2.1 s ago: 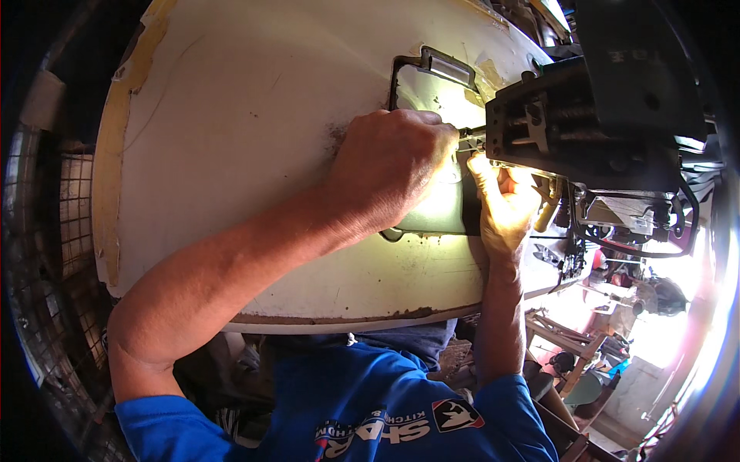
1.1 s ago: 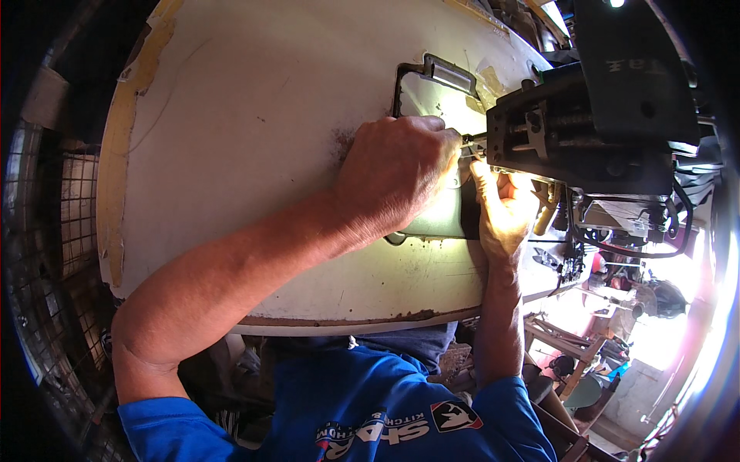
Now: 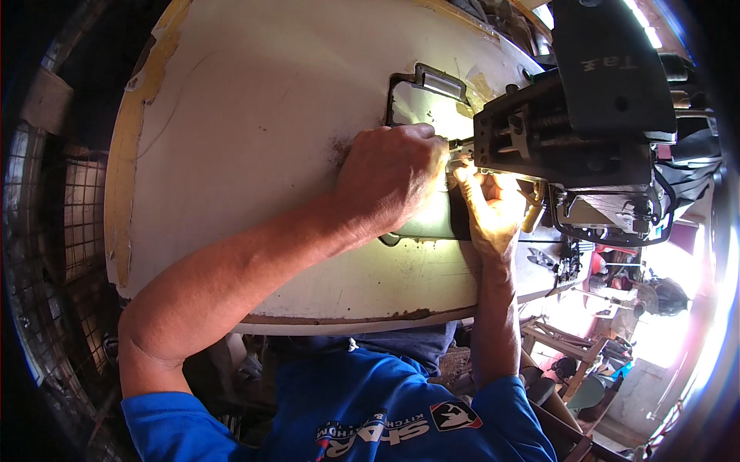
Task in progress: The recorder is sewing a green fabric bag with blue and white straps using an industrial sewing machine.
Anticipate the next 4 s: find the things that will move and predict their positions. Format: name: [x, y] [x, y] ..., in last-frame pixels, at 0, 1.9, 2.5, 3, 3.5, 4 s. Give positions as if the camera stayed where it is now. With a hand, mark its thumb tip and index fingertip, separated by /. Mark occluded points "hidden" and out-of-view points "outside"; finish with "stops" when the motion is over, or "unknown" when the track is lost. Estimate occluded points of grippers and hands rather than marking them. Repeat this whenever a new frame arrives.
left hand: [436, 158]/[427, 159] [433, 173]/[428, 170] [436, 155]/[431, 155] [432, 158]/[429, 156] [435, 160]/[424, 163] [426, 175]/[431, 152]
right hand: [463, 176]/[470, 164] [453, 182]/[455, 172] [470, 166]/[472, 186] [470, 169]/[473, 183] [469, 175]/[471, 168] [466, 171]/[468, 160]

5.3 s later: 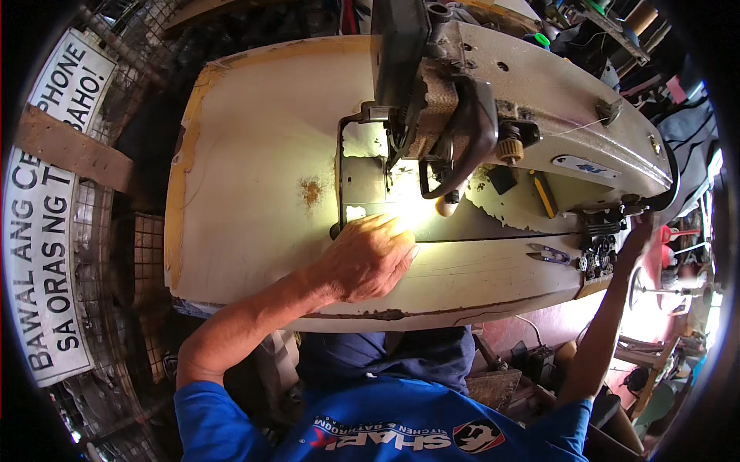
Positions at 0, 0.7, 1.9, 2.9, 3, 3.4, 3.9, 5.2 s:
green fabric bag with blue and white straps: hidden hidden hidden hidden [185, 427] [185, 427] [190, 432] [158, 432]
thin sewing thread: [410, 225] [433, 274] [397, 241] hidden hidden hidden hidden hidden
left hand: [413, 253]/[398, 253] [427, 296]/[410, 291] [398, 246]/[399, 252] [130, 283]/[132, 283] [163, 327]/[166, 328] [328, 345]/[297, 329] [226, 377]/[208, 383] [138, 449]/[132, 440]
right hand: [655, 214]/[651, 199] [651, 208]/[660, 198] [412, 239]/[408, 220] [451, 180]/[441, 166] [445, 177]/[436, 163] [461, 161]/[469, 155] [469, 153]/[477, 142] [471, 146]/[480, 131]

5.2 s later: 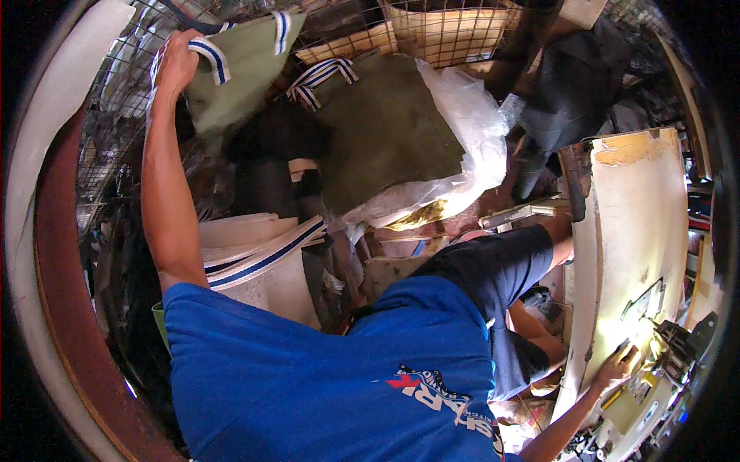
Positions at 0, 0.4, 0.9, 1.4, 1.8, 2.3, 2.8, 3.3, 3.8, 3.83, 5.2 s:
green fabric bag with blue and white straps: [237, 72] [321, 52] [394, 57] [573, 34] hidden hidden hidden hidden hidden hidden hidden
left hand: [186, 50]/[198, 37] [238, 23]/[258, 9] outside outside [612, 281]/[638, 268] [634, 282]/[648, 262] [631, 282]/[638, 270] [625, 268]/[636, 253] [619, 281]/[635, 268] [616, 286]/[634, 271] [637, 249]/[634, 252]
right hand: [630, 344]/[634, 345] [626, 350]/[633, 349] [624, 343]/[628, 343] [624, 344]/[623, 344] [607, 343]/[612, 346] [602, 344]/[609, 346] [600, 348]/[616, 347] [604, 346]/[617, 347] [625, 331]/[633, 329] [625, 333]/[636, 330] unknown

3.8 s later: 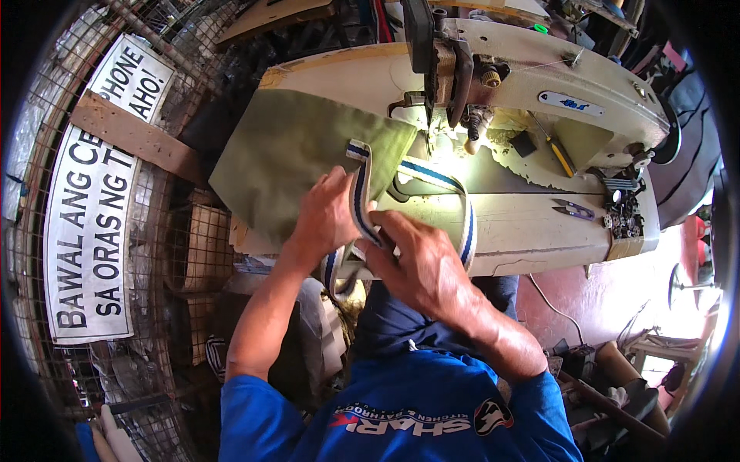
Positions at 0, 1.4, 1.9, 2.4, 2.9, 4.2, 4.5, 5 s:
green fabric bag with blue and white straps: [305, 159] [307, 167] [307, 164] [307, 163] [307, 163] [301, 170] stops
left hand: [372, 207]/[358, 181] [332, 180]/[338, 181] [329, 179]/[339, 178] [337, 186]/[347, 156] [332, 186]/[346, 168] [304, 178]/[324, 150] [311, 176]/[330, 152] [318, 176]/[336, 150]

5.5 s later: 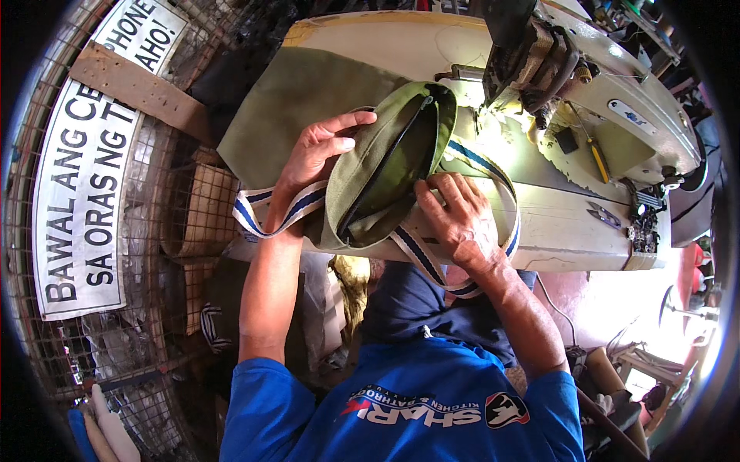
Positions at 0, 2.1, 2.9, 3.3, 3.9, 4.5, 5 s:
green fabric bag with blue and white straps: [327, 133] [382, 120] [352, 137] [351, 128] [379, 105] [384, 102] [389, 95]
black fabric piece: hidden [227, 380] [227, 380] [227, 380] [227, 380] [233, 377] [240, 369]
left hand: [352, 144]/[374, 119] [430, 186]/[450, 192] [388, 192]/[394, 189] [495, 194]/[499, 188] [274, 285]/[258, 275] [266, 367]/[249, 363] [253, 386]/[232, 381]
right hand: [429, 218]/[425, 185] [561, 188]/[559, 167] [439, 179]/[434, 157] [449, 186]/[408, 174] [526, 158]/[530, 151] [528, 156]/[531, 147] [531, 152]/[533, 144]

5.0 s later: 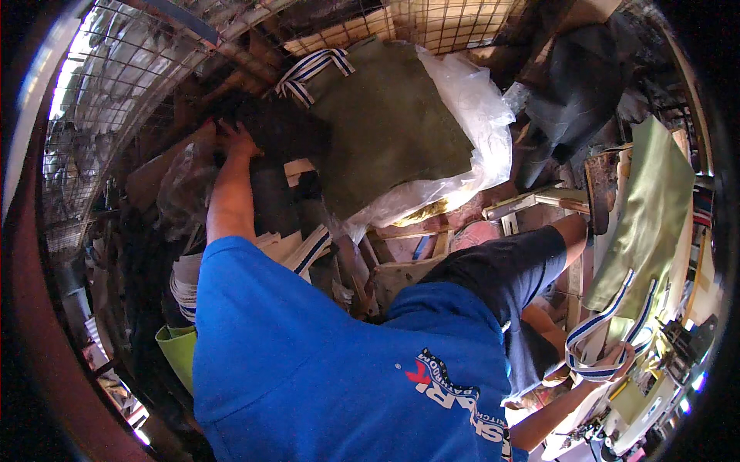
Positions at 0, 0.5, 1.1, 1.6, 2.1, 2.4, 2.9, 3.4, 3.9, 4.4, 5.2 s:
green fabric bag with blue and white straps: [645, 219] [648, 222] [643, 213] [636, 246] [559, 214] [200, 122] [193, 157] [210, 163] stops
black fabric piece: [275, 127] [247, 122] [239, 131] [214, 152] [214, 152] hidden hidden hidden hidden hidden hidden
left hand: [254, 149]/[240, 122] [211, 127]/[209, 120] [214, 162]/[212, 150] [567, 210]/[565, 202] [437, 109]/[443, 87] [142, 133]/[137, 129] [249, 151]/[239, 134] [420, 157]/[404, 127] [438, 224]/[433, 198] [430, 173]/[425, 155] [387, 84]/[388, 70]
right hand: [625, 345]/[628, 343] [628, 341]/[631, 340] [625, 346]/[629, 342] [645, 375]/[664, 365] [675, 340]/[694, 308] [563, 150]/[579, 80] [645, 212]/[651, 192] [631, 212]/[636, 198] [630, 211]/[635, 197] [627, 217]/[633, 203] [630, 217]/[633, 207]

